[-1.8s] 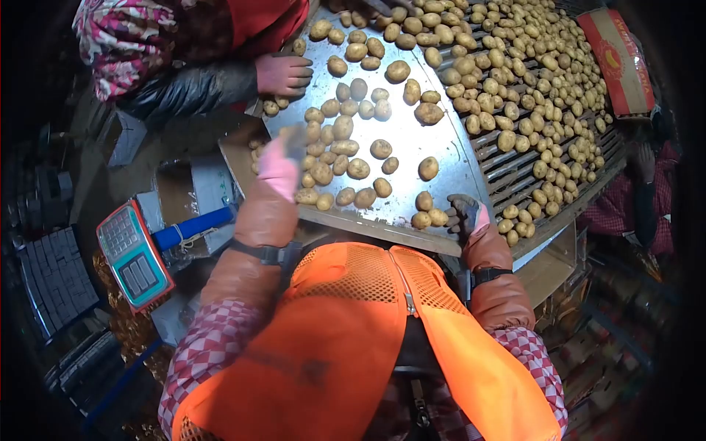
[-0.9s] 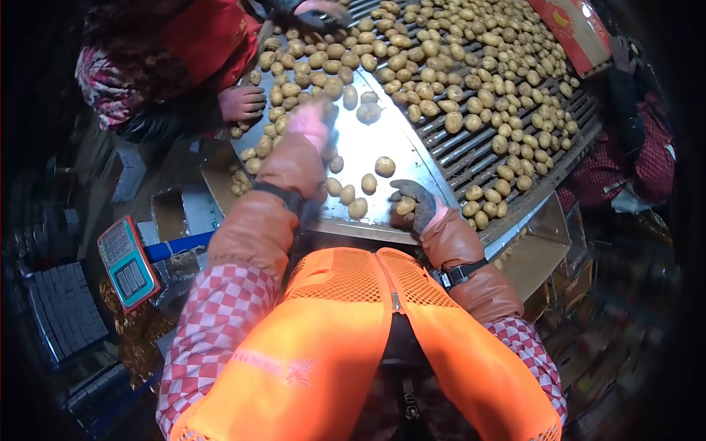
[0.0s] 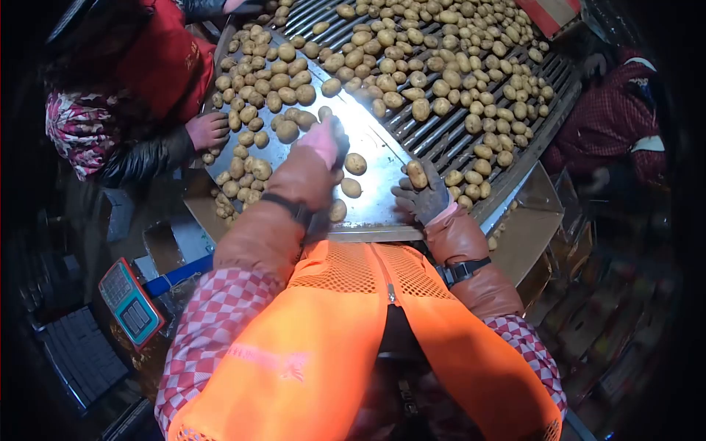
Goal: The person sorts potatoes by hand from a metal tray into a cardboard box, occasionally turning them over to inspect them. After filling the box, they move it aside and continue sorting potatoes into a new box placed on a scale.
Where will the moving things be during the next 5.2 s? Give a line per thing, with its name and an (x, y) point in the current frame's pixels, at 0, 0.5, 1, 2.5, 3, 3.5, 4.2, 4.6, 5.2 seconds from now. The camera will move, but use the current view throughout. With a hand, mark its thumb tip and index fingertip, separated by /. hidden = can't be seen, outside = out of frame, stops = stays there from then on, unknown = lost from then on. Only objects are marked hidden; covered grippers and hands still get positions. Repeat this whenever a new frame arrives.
oblong yellow potato: (417, 174) (412, 175) (430, 189) hidden hidden hidden hidden hidden hidden
pair of large potatoes: (353, 175) (353, 175) (363, 170) (434, 214) (454, 220) hidden hidden hidden hidden
small yellow potato: hidden hidden hidden hidden hidden hidden hidden (371, 147) (405, 189)
left hand: (347, 143)/(336, 123) (297, 136)/(285, 120) (377, 195)/(384, 173) (468, 256)/(476, 237) (369, 222)/(380, 195) (322, 216)/(312, 192) (250, 205)/(244, 194) (239, 223)/(236, 213) (229, 240)/(224, 228)
right hand: (420, 169)/(406, 166) (388, 203)/(389, 184) (441, 182)/(424, 178) (517, 253)/(497, 233) (497, 228)/(475, 219) (520, 238)/(522, 230) (394, 172)/(394, 157) (371, 155)/(370, 137) (440, 207)/(414, 197)

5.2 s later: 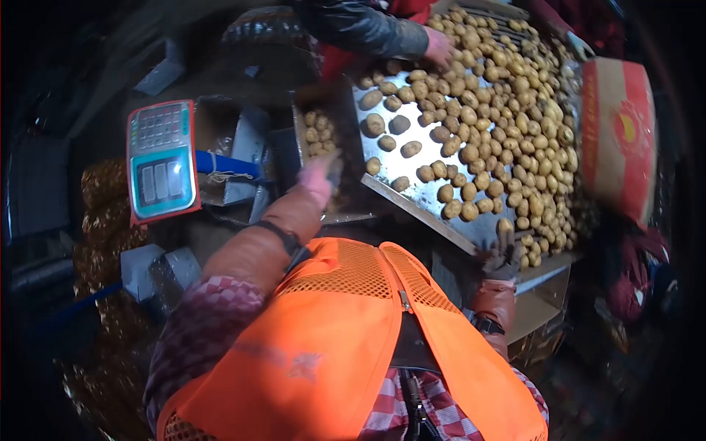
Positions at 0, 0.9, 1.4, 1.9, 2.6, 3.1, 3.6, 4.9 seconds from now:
small yellow potato: (505, 228) (462, 181) (539, 286) hidden hidden hidden hidden hidden
left hand: (336, 169)/(337, 154) (439, 168)/(452, 150) (394, 111)/(388, 97) (377, 131)/(371, 120) (462, 185)/(478, 161) (352, 152)/(351, 145) (302, 178)/(294, 171) (281, 177)/(280, 180)
right hand: (523, 256)/(507, 237) (476, 176)/(452, 172) (549, 286)/(543, 276) (542, 285)/(534, 273) (484, 192)/(466, 170) (479, 190)/(469, 174) (440, 210)/(417, 213) (379, 221)/(383, 218)

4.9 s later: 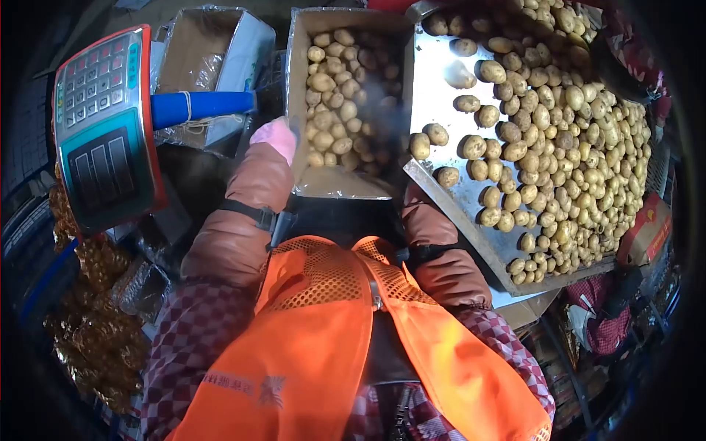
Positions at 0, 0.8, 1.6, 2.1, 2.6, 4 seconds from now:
oval yellow potato: hidden hidden (345, 97) (384, 203) (384, 207) (389, 210)
left hand: (285, 126)/(283, 127) (348, 135)/(349, 110) (350, 104)/(350, 99) (361, 112)/(369, 89) (341, 109)/(345, 100) (236, 181)/(229, 167)
right hand: (406, 208)/(409, 200) (387, 182)/(391, 172) (381, 190)/(377, 173) (399, 188)/(375, 177) (393, 188)/(371, 185) (394, 196)/(376, 189)

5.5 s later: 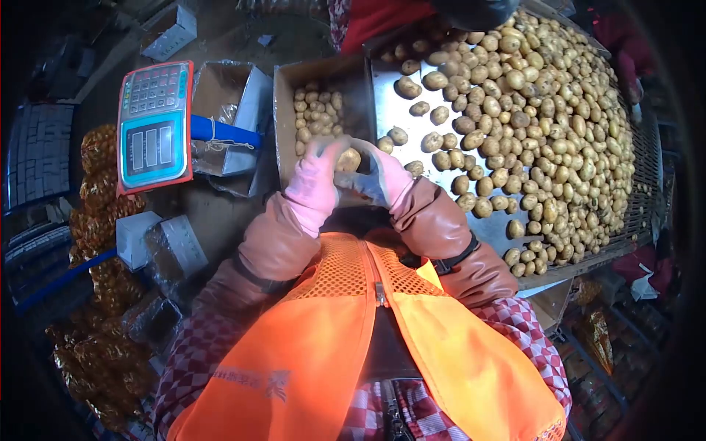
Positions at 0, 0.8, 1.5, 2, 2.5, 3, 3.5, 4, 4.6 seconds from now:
oval yellow potato: (347, 161) (360, 186) (487, 254) hidden hidden hidden hidden hidden hidden
round brownish potato: hidden (369, 217) (451, 216) (523, 288) hidden hidden hidden hidden hidden
left hand: (344, 177)/(345, 139) (354, 202)/(369, 165) (448, 232)/(469, 204) (514, 297)/(534, 278) (500, 237)/(498, 219) (487, 184)/(500, 163) (487, 208)/(503, 184) (488, 214)/(507, 189) (504, 200)/(515, 183)
right hand: (340, 174)/(338, 151) (362, 210)/(351, 190) (498, 260)/(493, 234) (529, 297)/(526, 281) (554, 324)/(555, 316) (515, 235)/(534, 225) (548, 212)/(563, 205) (549, 227)/(560, 218) (578, 182)/(587, 168)

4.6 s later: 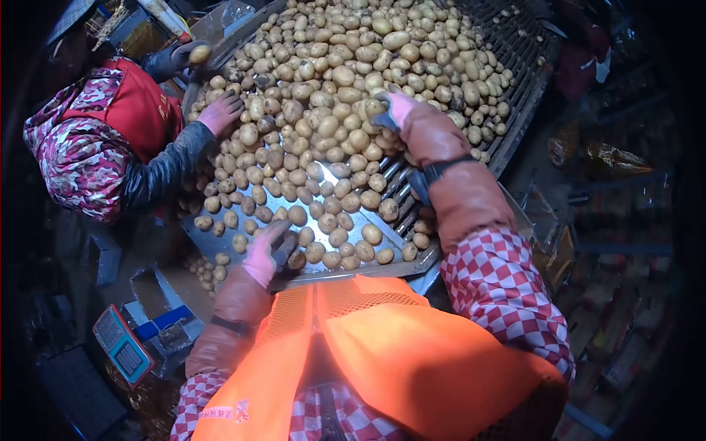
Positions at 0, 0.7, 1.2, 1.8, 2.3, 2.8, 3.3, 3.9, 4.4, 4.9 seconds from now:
handful of three large potatoes: (378, 116) (464, 190) (498, 308) hidden hidden hidden hidden hidden hidden hidden
handful of small potatoes: hidden hidden hidden (370, 233) (362, 225) (343, 249) (363, 233) (211, 294) hidden hidden
left hand: (291, 244)/(288, 223) (317, 245)/(323, 220) (274, 236)/(274, 218) (232, 262)/(219, 250) (231, 261)/(218, 250) (234, 262)/(226, 251) (290, 239)/(291, 233) (215, 290)/(208, 270) (215, 267)/(211, 254) (250, 255)/(241, 246)
right hand: (379, 125)/(375, 101) (474, 204)/(461, 195) (528, 290)/(522, 280) (368, 217)/(367, 209) (355, 215)/(352, 216) (347, 250)/(351, 240) (358, 216)/(353, 205) (254, 282)/(239, 267) (244, 230)/(242, 223) (296, 175)/(286, 183)

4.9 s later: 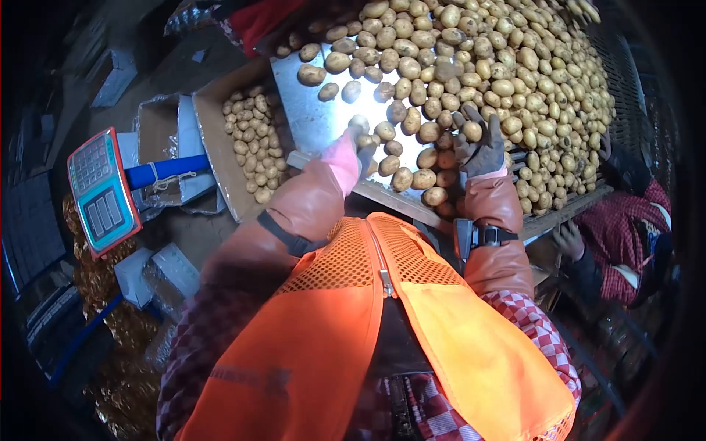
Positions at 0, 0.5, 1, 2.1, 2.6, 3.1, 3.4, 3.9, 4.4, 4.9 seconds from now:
handful of yellow potatoes: (470, 131) (393, 134) (295, 147) hidden hidden hidden hidden hidden hidden hidden
handful of yellow potatoes: hidden hidden hidden (460, 165) (478, 172) (499, 190) (504, 143) (264, 119) hidden hidden
left hand: (363, 145)/(352, 127) (336, 128)/(333, 118) (291, 127)/(305, 118) (432, 116)/(426, 103) (456, 130)/(446, 111) (461, 118)/(454, 104) (494, 134)/(487, 125) (255, 99)/(271, 99) (448, 112)/(461, 89) (486, 168)/(493, 161)
right hand: (490, 112)/(462, 106) (390, 143)/(387, 130) (328, 176)/(307, 138) (450, 168)/(447, 145) (496, 162)/(473, 147) (493, 192)/(483, 170) (525, 156)/(508, 141) (428, 137)/(426, 115) (493, 156)/(492, 143) (526, 206)/(530, 199)

